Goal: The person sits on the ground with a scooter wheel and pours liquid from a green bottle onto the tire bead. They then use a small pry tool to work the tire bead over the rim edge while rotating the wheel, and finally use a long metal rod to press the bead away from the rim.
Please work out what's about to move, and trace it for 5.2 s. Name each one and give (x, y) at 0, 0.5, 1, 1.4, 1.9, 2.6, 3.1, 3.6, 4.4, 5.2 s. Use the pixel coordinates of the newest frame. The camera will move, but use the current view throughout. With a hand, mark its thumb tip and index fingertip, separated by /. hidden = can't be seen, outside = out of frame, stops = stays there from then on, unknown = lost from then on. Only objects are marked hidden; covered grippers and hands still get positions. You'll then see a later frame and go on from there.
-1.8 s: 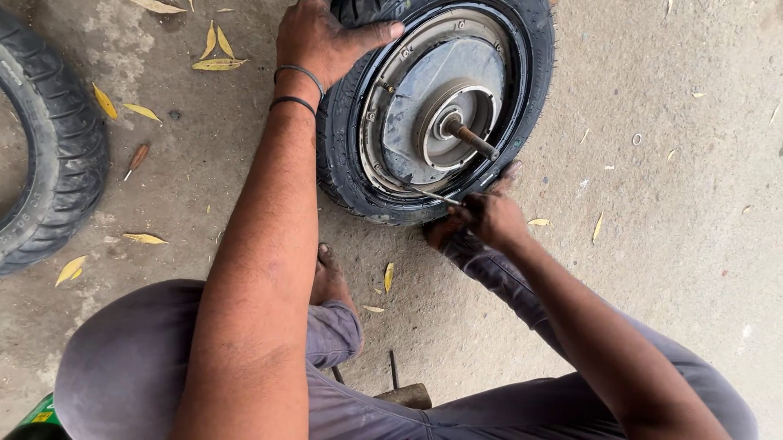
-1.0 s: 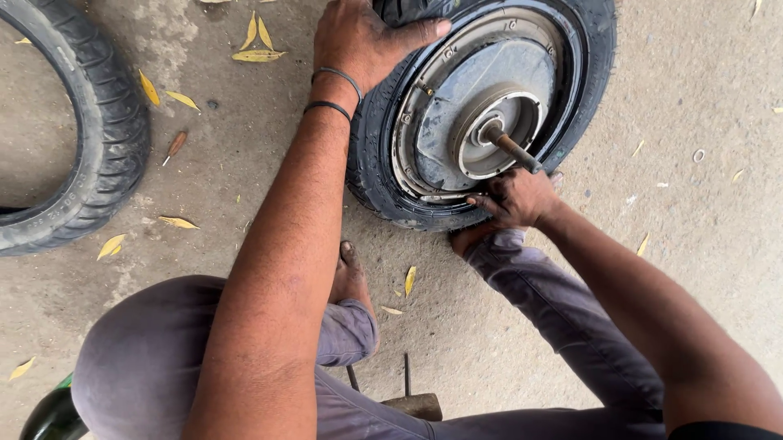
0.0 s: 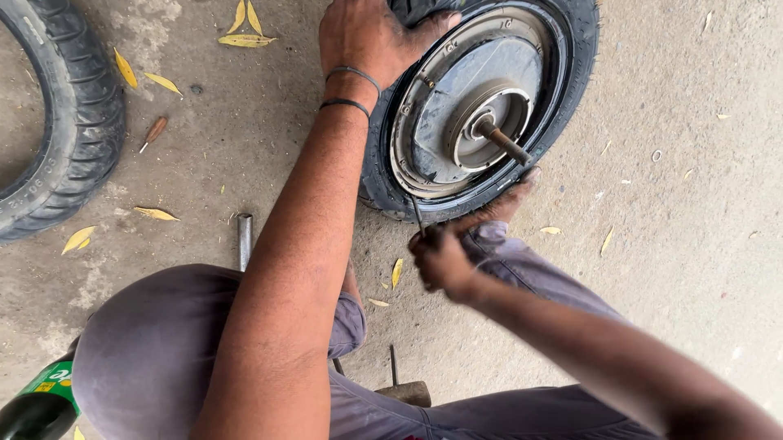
scooter hub wheel with black tire: (477, 98) (463, 108) (468, 99) (469, 101) (472, 100) (473, 105) (471, 102) (470, 104) (476, 97) (478, 107)
small metal pry tool: (421, 229) (398, 229) (385, 220) (467, 192) (454, 193) (410, 233) (421, 227) (418, 210) (456, 196) (394, 230)
left hand: (454, 26)/outside (387, 99)/(318, 66) (431, 29)/outside (419, 38)/(357, 6) (422, 37)/outside (424, 39)/outside (411, 63)/(334, 11) (420, 28)/outside (439, 22)/(381, 1) (439, 22)/outside
right hand: (410, 247)/(412, 245) (377, 241)/(380, 238) (364, 238)/(367, 233) (467, 198)/(482, 189) (451, 192)/(459, 157) (392, 243)/(396, 242) (408, 235)/(402, 230) (415, 228)/(422, 227) (461, 205)/(461, 193) (374, 250)/(376, 238)

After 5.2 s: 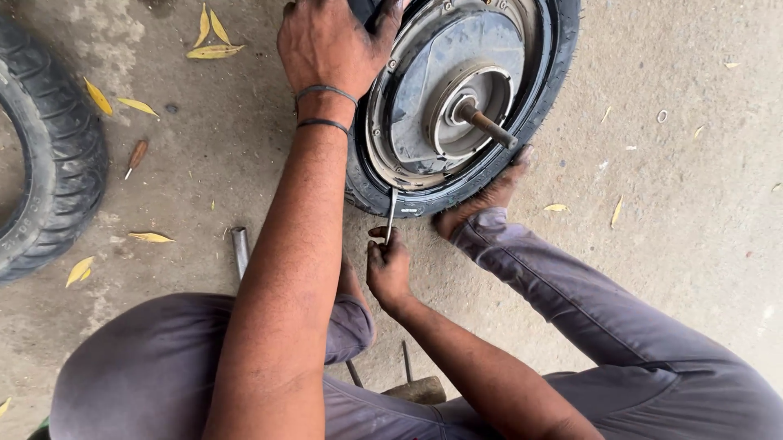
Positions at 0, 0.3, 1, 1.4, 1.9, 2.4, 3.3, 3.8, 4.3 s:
small metal pry tool: (390, 224) (403, 217) (433, 214) (447, 190) (442, 180) (416, 201) (443, 204) (466, 172) (460, 169)
left hand: (402, 0)/outside outside (388, 60)/outside (396, 27)/outside (411, 25)/outside (393, 30)/outside (412, 17)/outside stops
right hand: (372, 245)/(372, 234) (398, 238)/(393, 230) (442, 233)/(448, 219) (463, 194)/(461, 193) (447, 178)/(448, 142) (423, 208)/(429, 211) (459, 228)/(446, 203) (487, 160)/(490, 163) (475, 160)/(464, 143)

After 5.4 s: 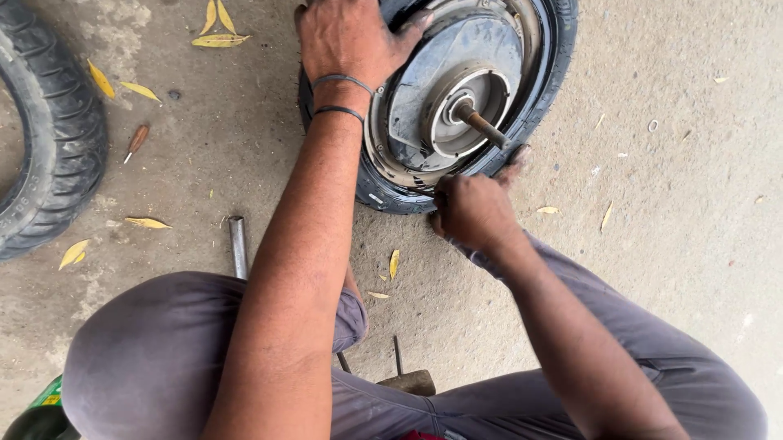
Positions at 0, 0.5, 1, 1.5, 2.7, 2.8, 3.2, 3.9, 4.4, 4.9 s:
small metal pry tool: (433, 193) (408, 219) (400, 210) (364, 201) (607, 8) outside outside (414, 159) (413, 158) (422, 171)
left hand: (422, 19)/outside (417, 20)/(375, 9) (360, 88)/(286, 70) (382, 28)/outside (391, 42)/(311, 2) (382, 50)/(304, 12) (382, 45)/(306, 8) (385, 45)/(324, 10) (385, 44)/(324, 31) (385, 44)/(325, 27)
right hand: (442, 208)/(443, 210) (411, 256)/(416, 245) (397, 243)/(405, 234) (363, 236)/(367, 225) (619, 32)/(622, 29) (618, 14)/(625, 11) (578, 7)/outside (430, 153)/(444, 143) (430, 162)/(423, 127) (439, 162)/(456, 162)

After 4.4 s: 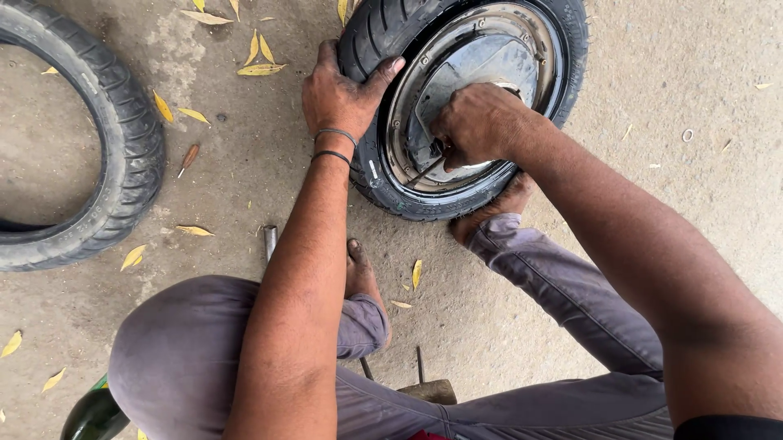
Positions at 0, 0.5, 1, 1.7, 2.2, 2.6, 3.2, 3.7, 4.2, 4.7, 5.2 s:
small metal pry tool: (432, 167) (442, 180) (475, 181) (451, 189) (441, 205) (412, 226) (391, 214) (422, 203) (442, 185) (432, 189) (429, 194)
left hand: (403, 63)/(349, 54) (403, 63)/(350, 50) (403, 58)/(351, 54) (403, 57)/(349, 54) (396, 62)/(339, 56) (418, 56)/(351, 45) (394, 81)/(328, 50) (389, 56)/(326, 19) (395, 58)/(331, 22) stops
right hand: (448, 172)/(442, 138) (458, 171)/(475, 171) (493, 185)/(495, 171) (452, 190)/(471, 173) (439, 206)/(433, 191) (388, 251)/(387, 244) (372, 234)/(371, 233) (433, 224)/(436, 212) (448, 191)/(456, 176) (433, 193)/(443, 180) (443, 227)/(423, 203)

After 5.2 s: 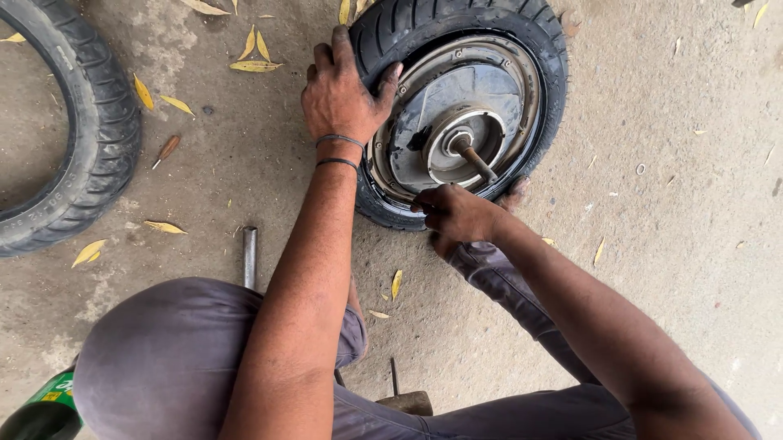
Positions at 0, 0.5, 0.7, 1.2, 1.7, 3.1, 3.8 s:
small metal pry tool: (417, 205) (392, 217) (373, 219) (373, 220) (414, 219) (430, 201) (439, 196)
left hand: (398, 69)/(336, 26) (394, 69)/(333, 25) (405, 70)/(349, 27) (387, 94)/(325, 73) (386, 91)/(325, 68) (390, 75)/(330, 43) (413, 93)/(350, 24)
right hand: (429, 238)/(410, 213) (397, 231)/(390, 220) (343, 240)/(350, 225) (358, 249)/(357, 234) (421, 247)/(420, 233) (454, 203)/(446, 198) (462, 197)/(452, 193)

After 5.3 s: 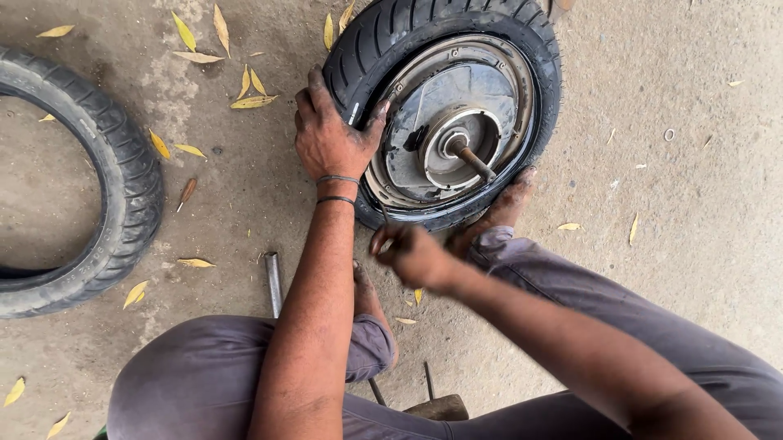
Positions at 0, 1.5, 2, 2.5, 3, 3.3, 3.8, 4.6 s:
small metal pry tool: (387, 224) (596, 138) (581, 129) (558, 129) (448, 67) (435, 146) (411, 141) (415, 160)
left hand: (386, 105)/(312, 65) (376, 102)/(312, 89) (369, 107)/(315, 79) (387, 108)/(354, 60) (377, 117)/(348, 68) (380, 118)/(348, 68) (384, 118)/(346, 70) (392, 118)/(349, 71)
right hand: (379, 260)/(371, 254) (604, 156)/(607, 154) (586, 139)/(594, 137) (560, 138)/(567, 129) (457, 91)/(468, 76) (457, 152)/(454, 138) (421, 149)/(438, 122) (412, 175)/(419, 150)

